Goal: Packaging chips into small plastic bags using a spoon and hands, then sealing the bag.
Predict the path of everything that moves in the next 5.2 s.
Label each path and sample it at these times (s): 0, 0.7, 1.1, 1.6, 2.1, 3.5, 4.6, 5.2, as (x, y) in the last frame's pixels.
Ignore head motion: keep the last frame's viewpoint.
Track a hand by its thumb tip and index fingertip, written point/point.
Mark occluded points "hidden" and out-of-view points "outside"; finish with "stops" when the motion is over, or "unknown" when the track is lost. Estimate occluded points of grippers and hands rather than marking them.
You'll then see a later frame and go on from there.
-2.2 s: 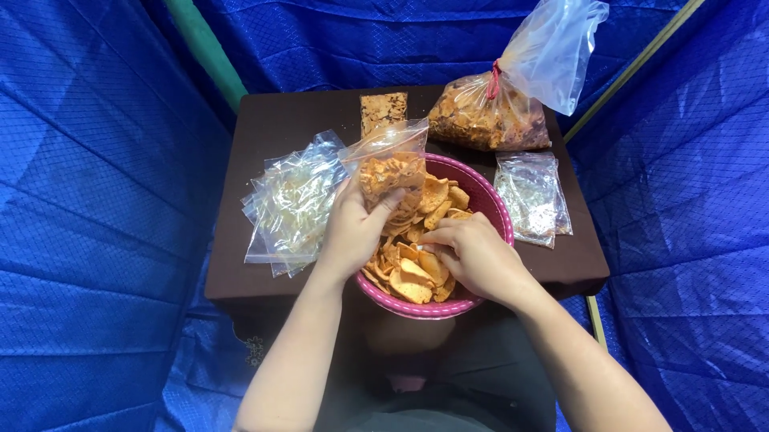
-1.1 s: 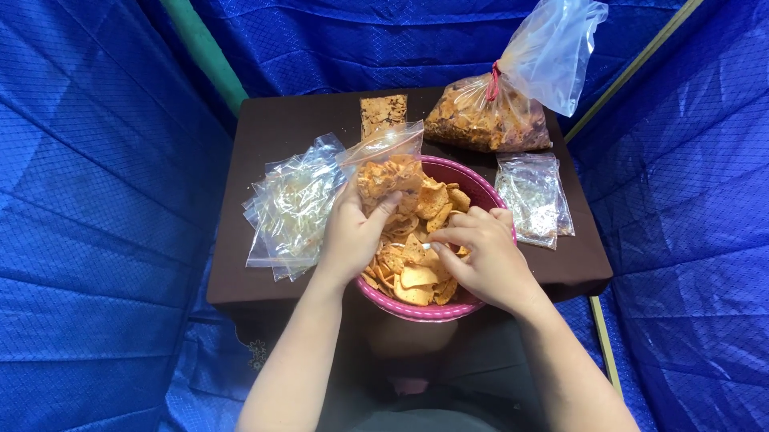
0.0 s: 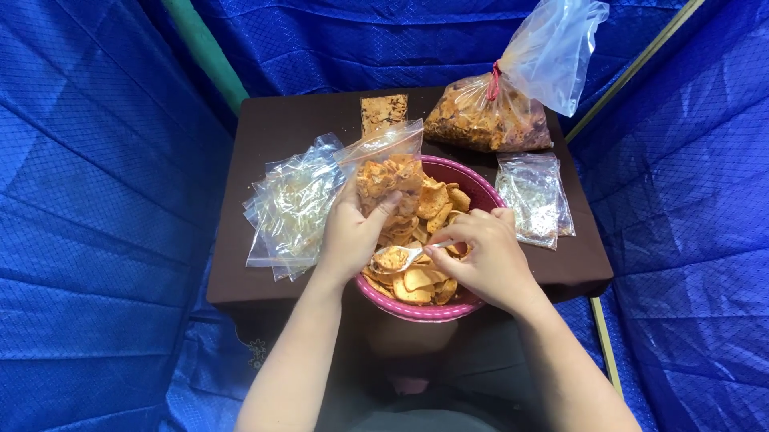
small clear zip bag of chips: (387, 172) (425, 204) (431, 206) (427, 207) (425, 206) (422, 208) (389, 186) (383, 162)
white plastic spoon: (406, 256) (485, 152) (475, 154) (454, 164) (451, 163) (450, 168) (521, 115) (440, 238)
left hand: (400, 195)/(367, 165) (412, 228)/(421, 197) (428, 234)/(427, 189) (425, 235)/(418, 179) (428, 238)/(417, 177) (426, 235)/(416, 183) (409, 224)/(391, 170) (404, 187)/(385, 161)
right hand: (429, 253)/(430, 248) (518, 150)/(525, 147) (503, 151)/(511, 146) (464, 166)/(470, 161) (461, 164)/(463, 159) (465, 165)/(469, 162) (566, 121)/(571, 120) (466, 238)/(461, 238)

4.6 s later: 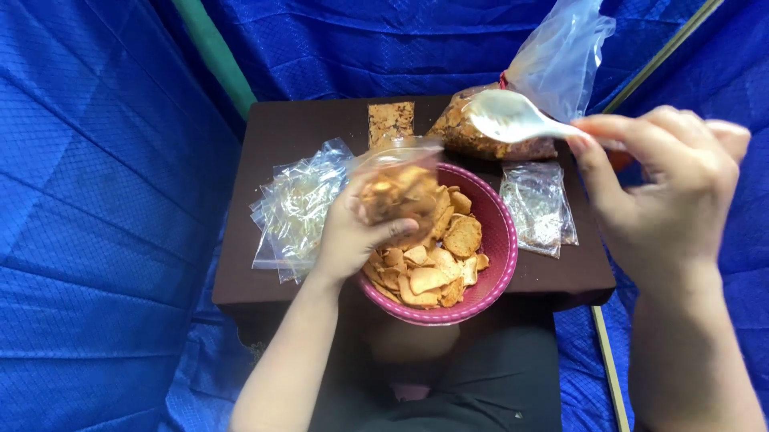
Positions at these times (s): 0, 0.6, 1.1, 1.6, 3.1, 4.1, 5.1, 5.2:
small clear zip bag of chips: (396, 190) (390, 166) (396, 170) (396, 171) (392, 170) (386, 167) (412, 192) (415, 198)
white plastic spoon: (527, 122) (445, 241) hidden hidden (412, 258) (414, 260) (505, 173) (491, 151)
left hand: (415, 227)/(399, 173) (411, 191)/(393, 165) (416, 193)/(401, 169) (410, 193)/(395, 171) (404, 191)/(391, 175) (401, 190)/(384, 170) (421, 216)/(417, 184) (420, 219)/(417, 186)
right hand: (571, 129)/(577, 129) (471, 242)/(466, 242) (442, 253)/(430, 251) (437, 259)/(423, 262) (435, 257)/(426, 253) (431, 257)/(429, 252) (536, 176)/(537, 171) (520, 153)/(525, 149)

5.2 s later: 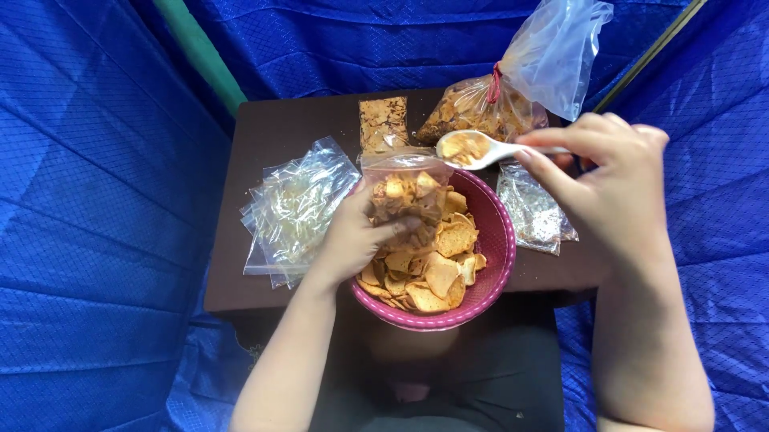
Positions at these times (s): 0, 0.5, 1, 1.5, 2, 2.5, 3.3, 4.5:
small clear zip bag of chips: (407, 198) (413, 208) (415, 208) (416, 209) (414, 209) (414, 209) (401, 191) (388, 161)
white plastic spoon: (484, 149) (453, 147) (434, 165) (442, 170) (418, 184) (424, 176) (461, 237) hidden
left hand: (413, 221)/(410, 186) (417, 229)/(414, 191) (419, 228)/(415, 191) (414, 216)/(413, 183) (425, 240)/(416, 190) (421, 259)/(413, 221) (408, 230)/(385, 193) (408, 200)/(367, 173)
right hand: (515, 150)/(520, 146) (478, 147)/(487, 141) (451, 167)/(453, 157) (470, 168)/(472, 162) (419, 197)/(456, 175) (438, 170)/(462, 171) (482, 241)/(489, 231) (436, 259)/(430, 264)

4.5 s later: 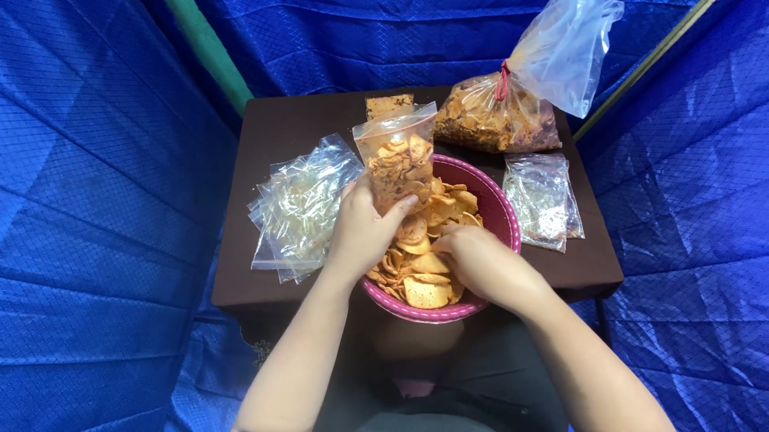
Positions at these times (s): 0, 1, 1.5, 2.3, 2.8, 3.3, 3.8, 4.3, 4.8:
small clear zip bag of chips: (398, 158) (389, 154) (386, 155) (382, 155) (381, 155) (382, 154) (406, 171) (422, 185) (420, 188)
white plastic spoon: hidden (430, 246) (428, 248) (414, 237) (421, 232) (408, 240) (479, 185) (449, 121) (432, 144)
left hand: (417, 197)/(375, 170) (419, 192)/(374, 174) (417, 194)/(375, 172) (415, 194)/(378, 174) (415, 195)/(381, 174) (412, 197)/(381, 170) (420, 212)/(405, 174) (421, 220)/(415, 182) (423, 219)/(416, 183)
right hand: (442, 258)/(436, 262) (440, 256)/(434, 245) (438, 253)/(435, 244) (441, 245)/(440, 237) (440, 241)/(440, 231) (441, 246)/(439, 239) (521, 191)/(522, 190) (489, 126)/(494, 116) (469, 136)/(471, 132)

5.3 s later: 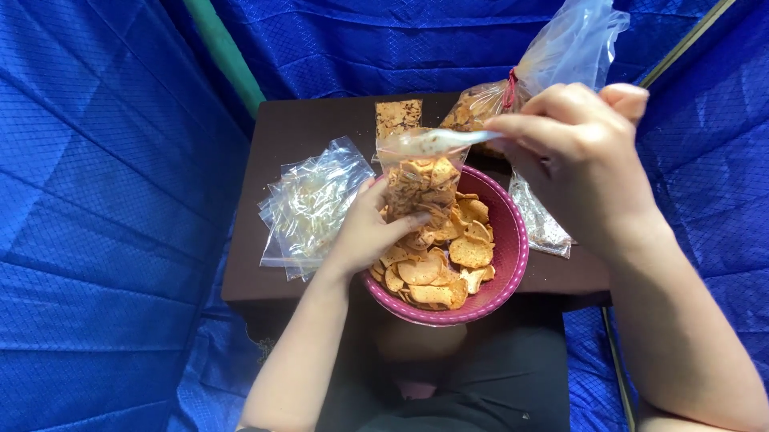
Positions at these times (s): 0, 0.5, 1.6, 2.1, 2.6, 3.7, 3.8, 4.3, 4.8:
small clear zip bag of chips: (421, 184) (420, 185) (392, 156) (395, 161) (394, 162) (392, 160) (393, 160) (444, 204) (449, 211)
white plastic spoon: (448, 140) (472, 125) hidden (433, 248) (438, 245) (425, 246) (426, 249) (532, 157) (499, 155)
left hand: (428, 218)/(410, 170) (426, 214)/(411, 174) (415, 187)/(387, 176) (413, 191)/(387, 173) (411, 193)/(387, 177) (415, 193)/(391, 169) (417, 191)/(391, 166) (445, 233)/(438, 193) (447, 240)/(443, 197)
right hand: (488, 131)/(487, 131) (525, 132)/(523, 127) (440, 251)/(435, 254) (451, 256)/(442, 257) (448, 249)/(447, 246) (446, 255)/(443, 248) (449, 255)/(447, 248) (569, 164)/(571, 162) (536, 160)/(532, 152)

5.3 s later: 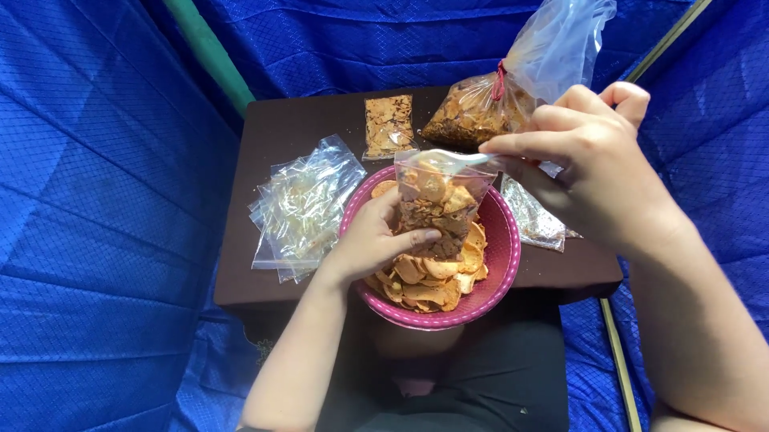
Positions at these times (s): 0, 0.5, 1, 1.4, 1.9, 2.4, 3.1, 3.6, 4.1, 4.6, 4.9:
small clear zip bag of chips: (439, 205) (439, 204) (413, 191) (374, 168) (378, 163) (381, 163) (388, 165) (388, 165) (396, 169) stops
white plastic spoon: (459, 160) (486, 154) (491, 117) (474, 178) (450, 206) (448, 222) (445, 245) (434, 237) (433, 248) hidden hidden
pink plastic basket of chips: (430, 245) (430, 245) (430, 245) (430, 245) (432, 251) (434, 255) stops
left hand: (437, 233)/(435, 188) (435, 232)/(432, 187) (422, 215)/(413, 174) (398, 189)/(366, 162) (403, 180)/(361, 157) (398, 178)/(353, 160) (401, 184)/(362, 160) (398, 186)/(362, 159) (412, 190)/(381, 162) stops
right hand: (495, 156)/(485, 157) (540, 141)/(533, 145) (557, 111)/(546, 117) (513, 184)/(505, 180) (461, 202)/(461, 208) (449, 219)/(448, 219) (467, 253)/(457, 245) (465, 242)/(466, 236) (465, 245)/(461, 243) (432, 260)/(431, 265) (441, 236)/(437, 242)

